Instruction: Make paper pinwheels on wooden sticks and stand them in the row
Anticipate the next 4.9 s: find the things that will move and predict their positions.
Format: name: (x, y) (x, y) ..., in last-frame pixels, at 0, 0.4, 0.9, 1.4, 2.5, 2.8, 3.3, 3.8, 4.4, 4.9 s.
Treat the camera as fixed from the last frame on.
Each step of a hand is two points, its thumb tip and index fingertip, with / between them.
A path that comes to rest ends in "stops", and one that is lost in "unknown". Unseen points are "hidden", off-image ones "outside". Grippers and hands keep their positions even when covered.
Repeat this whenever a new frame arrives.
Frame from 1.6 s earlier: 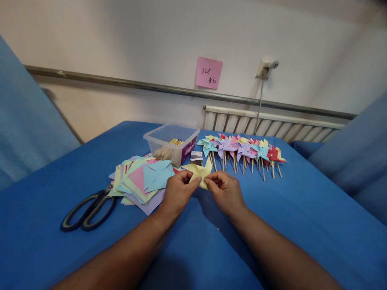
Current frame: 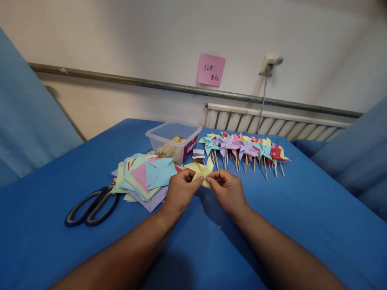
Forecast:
yellow paper pinwheel: (203, 174) (203, 173) (203, 173) (203, 173) (203, 173) (203, 173) (203, 173) (202, 174) (206, 175) (211, 171)
left hand: (205, 177)/(200, 180) (205, 177)/(200, 180) (205, 177)/(200, 180) (205, 177)/(200, 180) (205, 177)/(200, 179) (205, 178)/(200, 180) (204, 178)/(201, 181) (205, 179)/(203, 180) (207, 179)/(203, 180) (208, 181)/(206, 173)
right hand: (208, 179)/(207, 180) (208, 178)/(207, 180) (208, 178)/(208, 181) (208, 178)/(208, 180) (208, 179)/(208, 180) (208, 178)/(208, 180) (208, 178)/(208, 181) (207, 177)/(212, 168) (206, 176)/(207, 175) (215, 174)/(213, 176)

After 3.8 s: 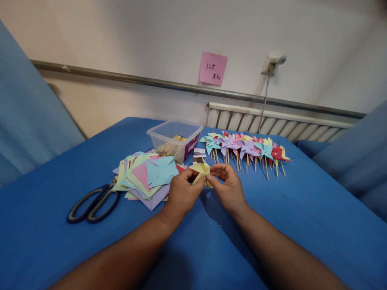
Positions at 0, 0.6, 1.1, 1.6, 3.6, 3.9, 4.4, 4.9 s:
yellow paper pinwheel: (203, 172) (207, 174) (212, 170) (204, 162) (209, 185) (210, 183) (205, 173) (207, 176)
left hand: (206, 177)/(204, 179) (208, 178)/(204, 178) (209, 180)/(207, 172) (200, 170)/(205, 167) (210, 184)/(209, 186) (209, 182)/(210, 183) (207, 175)/(205, 177) (209, 177)/(207, 180)
right hand: (208, 176)/(213, 167) (207, 175)/(208, 174) (216, 173)/(214, 175) (208, 180)/(203, 168) (170, 147)/(165, 140) (179, 124)/(171, 108) (212, 182)/(211, 187) (212, 180)/(214, 188)

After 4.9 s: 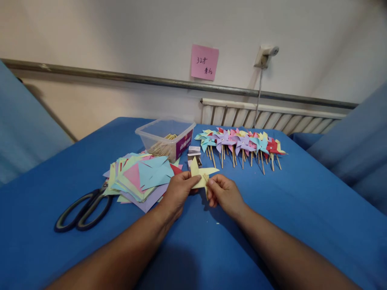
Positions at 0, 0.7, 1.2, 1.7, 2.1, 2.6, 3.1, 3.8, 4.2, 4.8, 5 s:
wooden stick: (208, 184) (207, 189) (207, 192) (207, 190) (213, 199) (212, 201) (213, 202) (209, 194) (210, 194) (213, 194) (215, 197)

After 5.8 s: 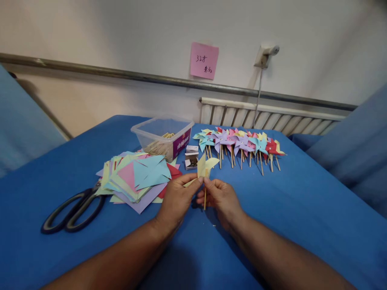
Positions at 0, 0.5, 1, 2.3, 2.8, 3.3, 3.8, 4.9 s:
yellow paper pinwheel: (204, 170) (210, 170) (204, 174) (197, 178) stops
wooden stick: (205, 196) (212, 194) (208, 189) (200, 205) (200, 207) (200, 207) (203, 204) (193, 211)
left hand: (205, 178)/(206, 178) (203, 177)/(207, 170) (199, 172)/(198, 171) (199, 176)/(198, 175) (201, 179)/(197, 180) (200, 177)/(198, 176) (200, 182)/(197, 180) (203, 185)/(199, 181)
right hand: (205, 177)/(205, 190) (210, 174)/(208, 185) (202, 183)/(204, 189) (199, 193)/(206, 178) (200, 191)/(205, 185) (202, 191)/(200, 173) (204, 190)/(195, 179) (205, 190)/(197, 180)

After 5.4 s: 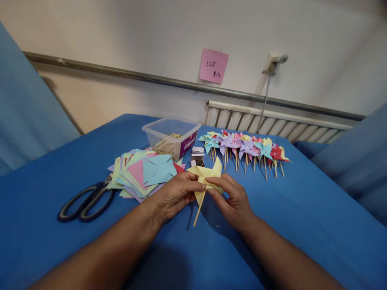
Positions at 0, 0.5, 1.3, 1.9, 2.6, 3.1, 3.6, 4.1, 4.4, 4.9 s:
yellow paper pinwheel: (205, 179) (205, 179) (206, 180) (206, 179) (208, 187) (206, 181) stops
wooden stick: (198, 209) (198, 210) (196, 211) (195, 208) (197, 217) (195, 210) (194, 212) stops
left hand: (211, 188)/(209, 181) (211, 189)/(212, 181) (211, 183)/(213, 182) (210, 180)/(214, 175) (214, 188)/(218, 182) (208, 181)/(210, 178) (209, 181)/(212, 179) stops
right hand: (211, 191)/(205, 181) (211, 192)/(206, 183) (210, 192)/(206, 182) (222, 180)/(221, 164) (214, 182)/(213, 177) (213, 192)/(212, 183) (212, 192)/(211, 186) (211, 194)/(210, 187) (212, 194)/(210, 189) (209, 198)/(211, 187)

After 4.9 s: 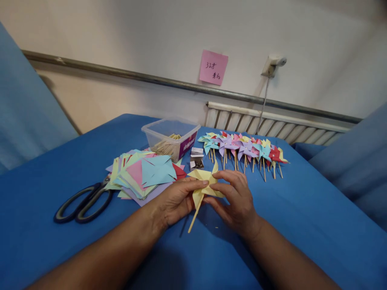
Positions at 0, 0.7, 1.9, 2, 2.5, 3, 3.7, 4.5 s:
yellow paper pinwheel: (205, 184) (207, 182) (206, 182) (205, 181) (210, 183) (213, 180) (213, 181) (203, 179)
wooden stick: (195, 214) (198, 214) (194, 209) (195, 208) (200, 208) (208, 210) (206, 210) (196, 208)
right hand: (209, 199)/(210, 188) (214, 194)/(216, 182) (223, 179)/(224, 175) (224, 179)/(226, 170) (212, 186)/(211, 182) (217, 181)/(215, 176) (217, 182)/(215, 177) (208, 195)/(210, 180)

